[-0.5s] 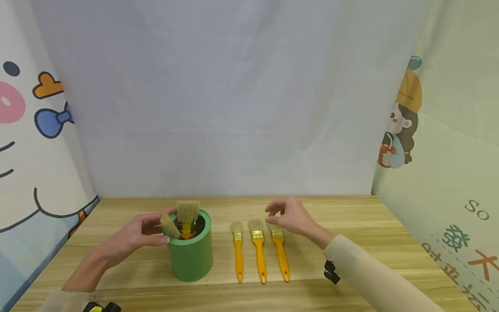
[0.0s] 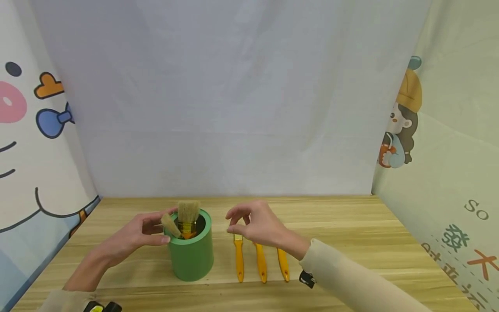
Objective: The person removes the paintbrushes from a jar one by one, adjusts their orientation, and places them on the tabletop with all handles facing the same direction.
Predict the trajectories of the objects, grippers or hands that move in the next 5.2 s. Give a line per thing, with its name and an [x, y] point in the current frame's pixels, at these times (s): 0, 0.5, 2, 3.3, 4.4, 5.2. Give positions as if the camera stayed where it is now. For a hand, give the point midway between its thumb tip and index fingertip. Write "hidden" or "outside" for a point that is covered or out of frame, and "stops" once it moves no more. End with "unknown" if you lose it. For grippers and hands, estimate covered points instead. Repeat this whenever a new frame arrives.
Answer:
wide yellow-handled paintbrush: [175, 230] [175, 230] [177, 226] [188, 221] [208, 184] [240, 205]
right hand: [225, 221] [191, 226] [176, 218] [187, 197] [209, 157] [240, 179]

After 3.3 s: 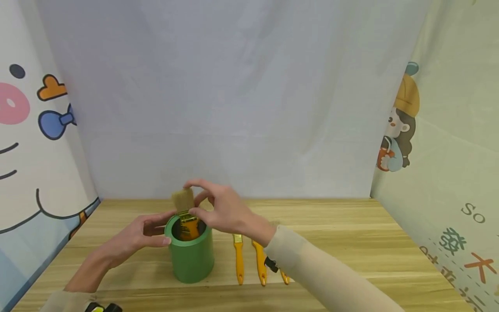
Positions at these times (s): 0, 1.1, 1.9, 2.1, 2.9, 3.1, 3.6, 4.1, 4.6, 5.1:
wide yellow-handled paintbrush: [189, 223] [210, 186] [241, 207] [251, 212] [279, 226] [284, 228] [296, 236] [301, 242] stops
right hand: [188, 198] [211, 160] [241, 181] [249, 185] [275, 200] [280, 202] [290, 207] [292, 216] [291, 220] [290, 221]

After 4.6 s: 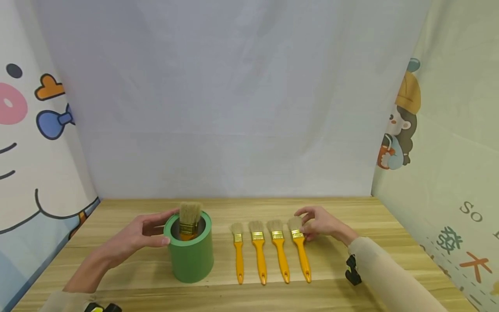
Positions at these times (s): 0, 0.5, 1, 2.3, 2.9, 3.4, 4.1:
right hand: [291, 219] [290, 220] [290, 220] [290, 219] [278, 214] [250, 218] [204, 215]

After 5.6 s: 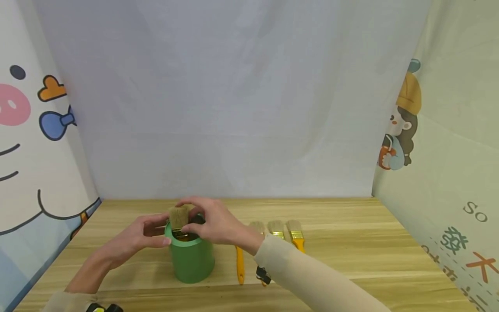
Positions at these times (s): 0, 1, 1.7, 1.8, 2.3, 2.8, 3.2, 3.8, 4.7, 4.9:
wide yellow-handled paintbrush: [182, 232] [185, 233] [188, 233] [188, 232] [192, 221] [196, 202] [201, 187] [220, 186] [256, 215] [264, 217]
right hand: [180, 214] [183, 214] [186, 211] [187, 208] [191, 193] [196, 175] [204, 159] [223, 159] [255, 188] [263, 191]

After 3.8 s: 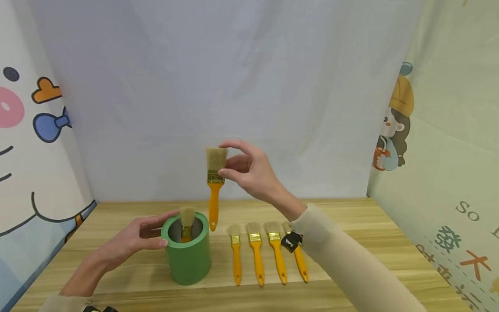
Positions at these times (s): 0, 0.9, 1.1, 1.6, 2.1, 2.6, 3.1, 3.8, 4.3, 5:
wide yellow-handled paintbrush: [215, 186] [254, 215] [264, 217] [289, 217] [308, 216] [314, 228] [316, 235] [315, 241] [316, 245] [310, 242]
right hand: [219, 160] [251, 189] [259, 192] [278, 197] [295, 201] [305, 207] [306, 215] [304, 220] stops

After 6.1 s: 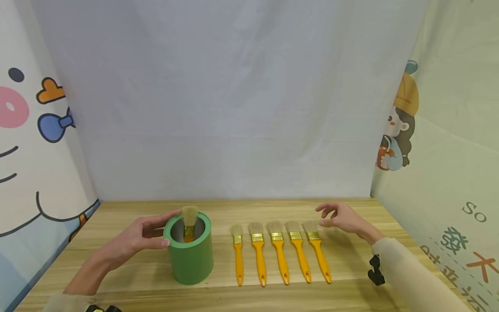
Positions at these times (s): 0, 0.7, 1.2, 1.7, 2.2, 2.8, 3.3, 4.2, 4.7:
narrow yellow-handled paintbrush: [189, 233] [189, 233] [189, 233] [189, 233] [187, 234] [184, 234] [186, 234] [189, 231] [191, 219]
right hand: [310, 213] [262, 213] [225, 213] [198, 211] [190, 213] [182, 217] [185, 215] [186, 208] [190, 196]

